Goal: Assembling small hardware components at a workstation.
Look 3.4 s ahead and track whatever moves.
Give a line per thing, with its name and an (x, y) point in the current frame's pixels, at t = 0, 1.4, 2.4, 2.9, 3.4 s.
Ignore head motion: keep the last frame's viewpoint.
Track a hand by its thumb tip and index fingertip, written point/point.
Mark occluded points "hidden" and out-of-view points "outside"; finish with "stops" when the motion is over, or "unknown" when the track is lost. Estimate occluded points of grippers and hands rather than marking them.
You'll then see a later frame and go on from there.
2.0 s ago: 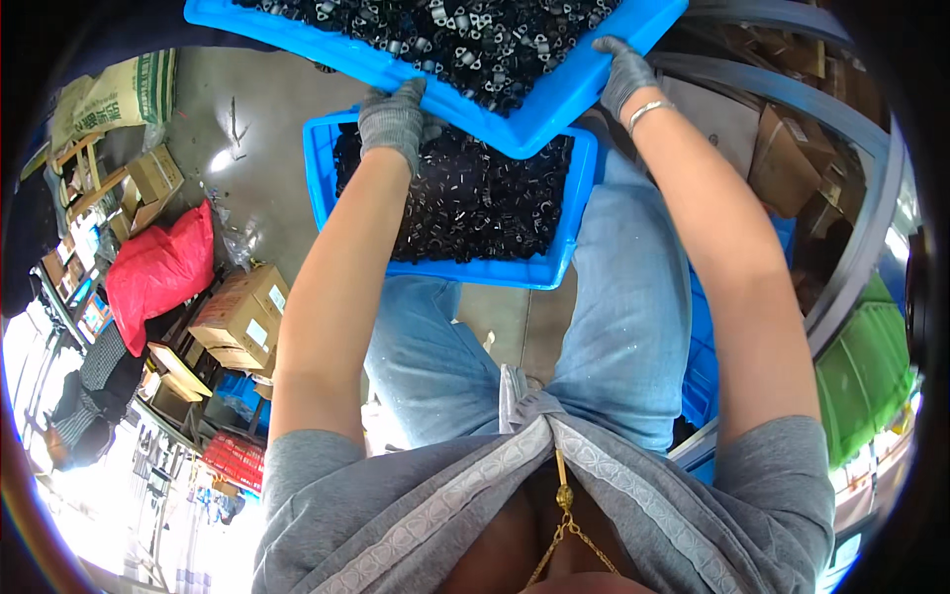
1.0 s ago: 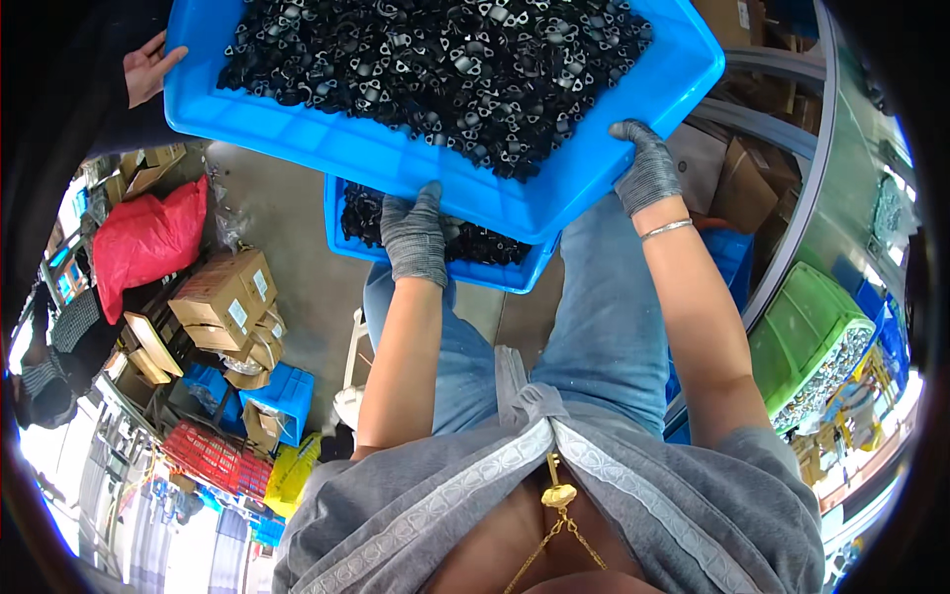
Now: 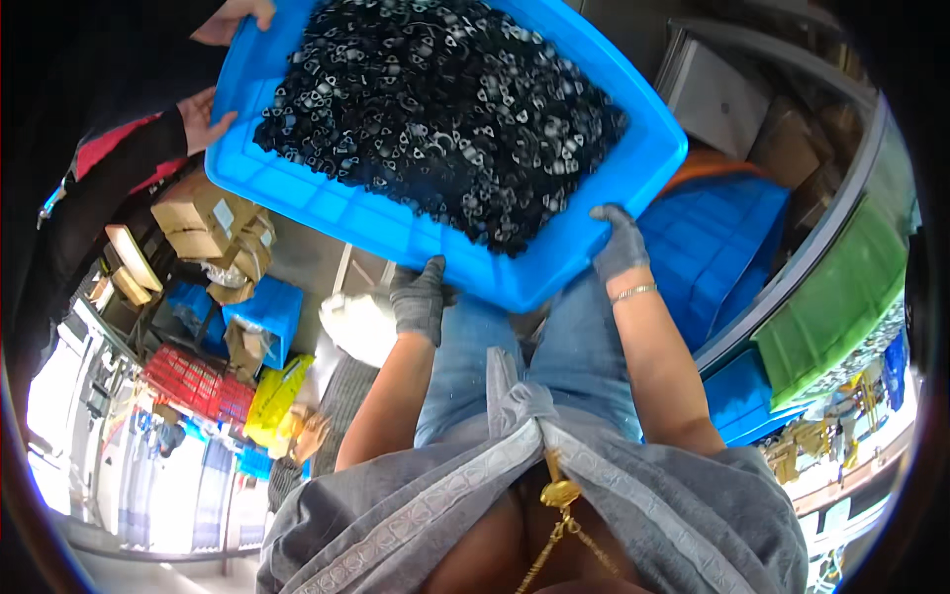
blue bin of small black parts: (442, 131) (449, 142) (456, 135) (454, 164) (484, 169)
left hand: (437, 256)/(429, 256) (428, 245)/(430, 250) (403, 239)/(405, 248) (432, 236)/(429, 252) (412, 193)/(425, 200)
right hand: (598, 208)/(599, 195) (566, 193)/(570, 183) (556, 192)/(561, 176) (558, 375)/(564, 364) (530, 494)/(538, 483)

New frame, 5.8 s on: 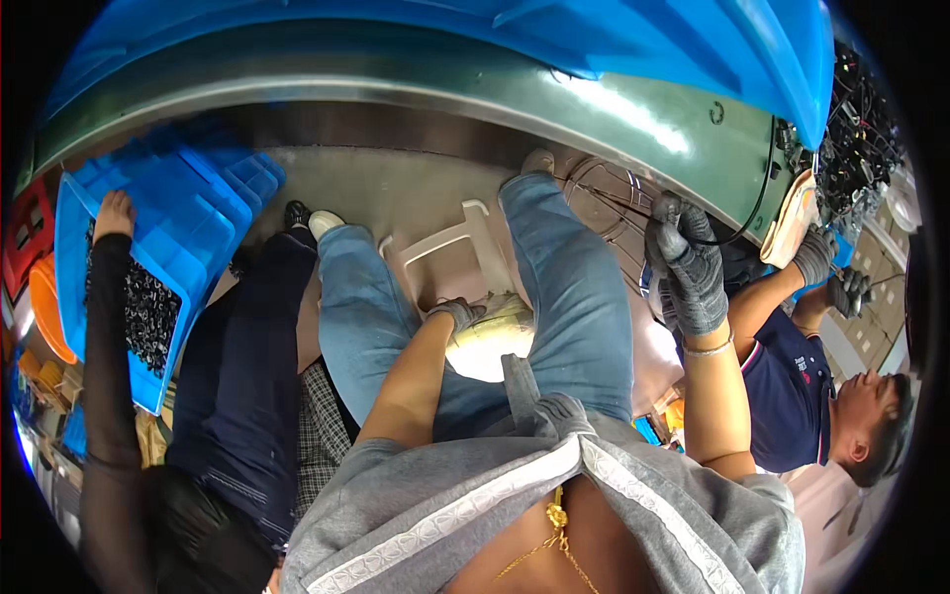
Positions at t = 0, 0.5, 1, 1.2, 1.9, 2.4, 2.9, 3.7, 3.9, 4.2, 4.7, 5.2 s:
white plastic stool with cushion: (481, 327) (508, 221) (515, 183) (515, 183) (515, 183) hidden hidden hidden hidden hidden hidden hidden
black housing with cable: (750, 208) (746, 54) (781, 104) (784, 122) (809, 116) (745, 36) (788, 118) (782, 137) (782, 136) (776, 144) (758, 143) (792, 153)
black-handled pliers: hidden hidden hidden hidden hidden (805, 125) (875, 210) (902, 239) (863, 179) (872, 197) (883, 214) (878, 205)
left hand: (145, 198)/(144, 189) (520, 195)/(516, 193) (560, 178)/(561, 136) (655, 240)/(656, 203) (749, 193)/(766, 142) (717, 52)/(747, 20) (767, 112)/(796, 75) (747, 140)/(791, 110) (764, 122)/(772, 81) (769, 120)/(766, 82) (726, 127)/(753, 107) (759, 142)/(792, 146)
right hand: (666, 233)/(658, 204) (677, 235)/(665, 212) (679, 243)/(667, 198) (690, 255)/(690, 205) (817, 165)/(825, 159) (806, 131)/(816, 119) (891, 241)/(900, 225) unknown

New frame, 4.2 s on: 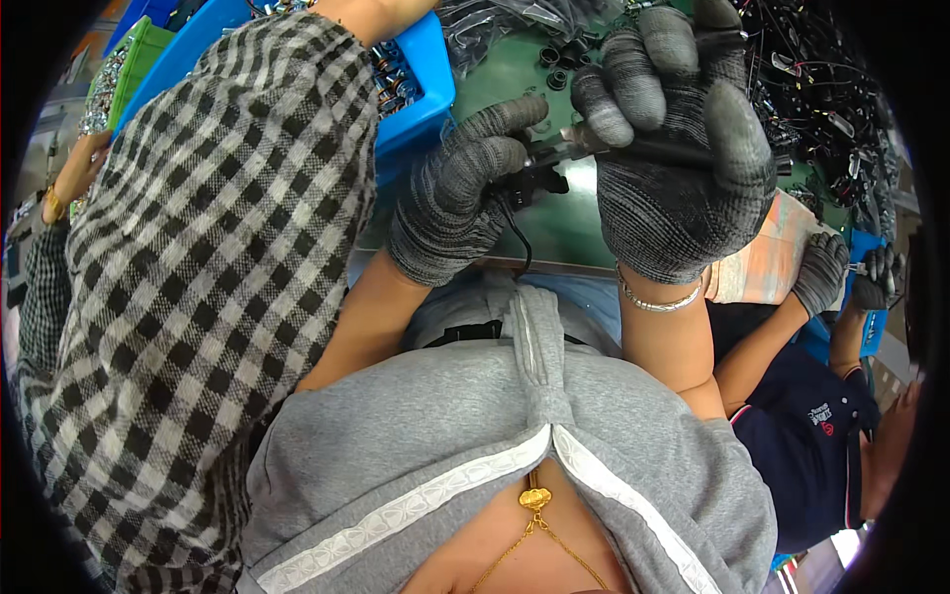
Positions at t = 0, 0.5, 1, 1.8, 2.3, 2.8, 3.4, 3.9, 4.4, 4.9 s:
black housing with cable: (528, 178) (535, 186) (541, 176) (539, 177) (529, 178) (539, 183) (541, 187) (546, 178) outside hidden
black-handled pliers: (594, 143) (614, 145) (626, 140) (628, 168) (617, 195) (623, 175) (619, 181) (606, 154) (704, 188) (744, 267)
left hand: (513, 161)/(531, 119) (523, 187)/(527, 153) (538, 183)/(555, 166) (536, 191)/(521, 149) (525, 185)/(520, 133) (524, 183)/(527, 125) (531, 200)/(534, 167) (538, 189)/(544, 163) outside (385, 210)/(347, 125)
right hand: (748, 94)/outside (646, 121)/(639, 2) (610, 82)/(568, 28) (752, 136)/(750, 96) (762, 214)/(775, 112) (762, 154)/(772, 109) (694, 143)/(688, 65) (625, 126)/(604, 69) (802, 175)/(793, 120) (790, 231)/(805, 192)

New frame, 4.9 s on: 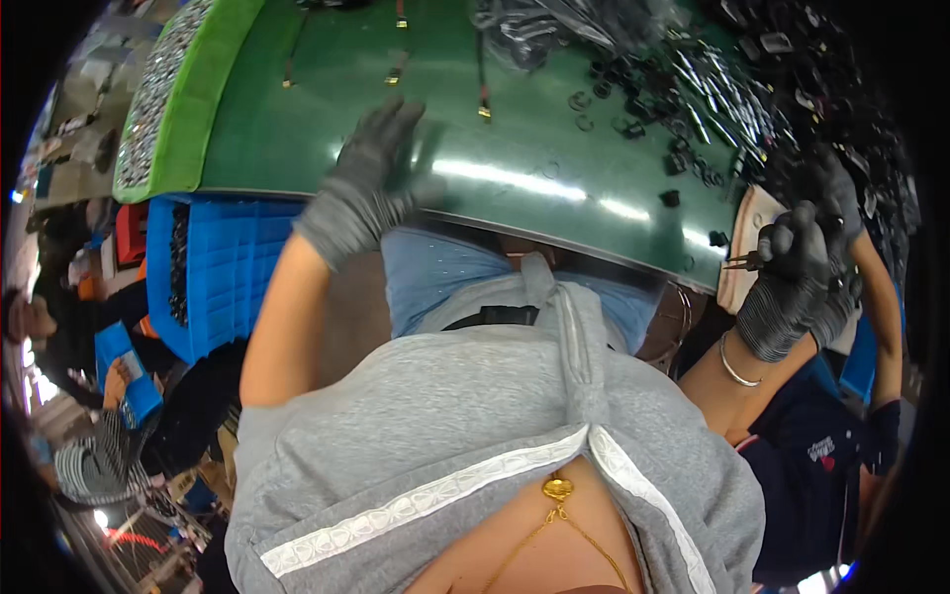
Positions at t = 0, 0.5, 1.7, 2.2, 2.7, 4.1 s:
black-handled pliers: (760, 261) (711, 239) (780, 168) (823, 218) (786, 167) (651, 146)
black housing with cable: hidden hidden hidden (781, 19) (655, 98) (531, 156)
metal pin with spring: hidden hidden hidden (838, 198) (735, 85) (537, 142)
left hand: (439, 180)/(415, 100) (585, 204)/(603, 118) (763, 54)/(758, 20) (793, 49)/(793, 7) (629, 102)/(683, 55) (553, 180)/(529, 124)
right hand: (800, 224)/(813, 193) (697, 239)/(720, 201) (776, 162)/(802, 150) (844, 205)/(860, 198) (712, 97)/(784, 62) (662, 135)/(707, 73)

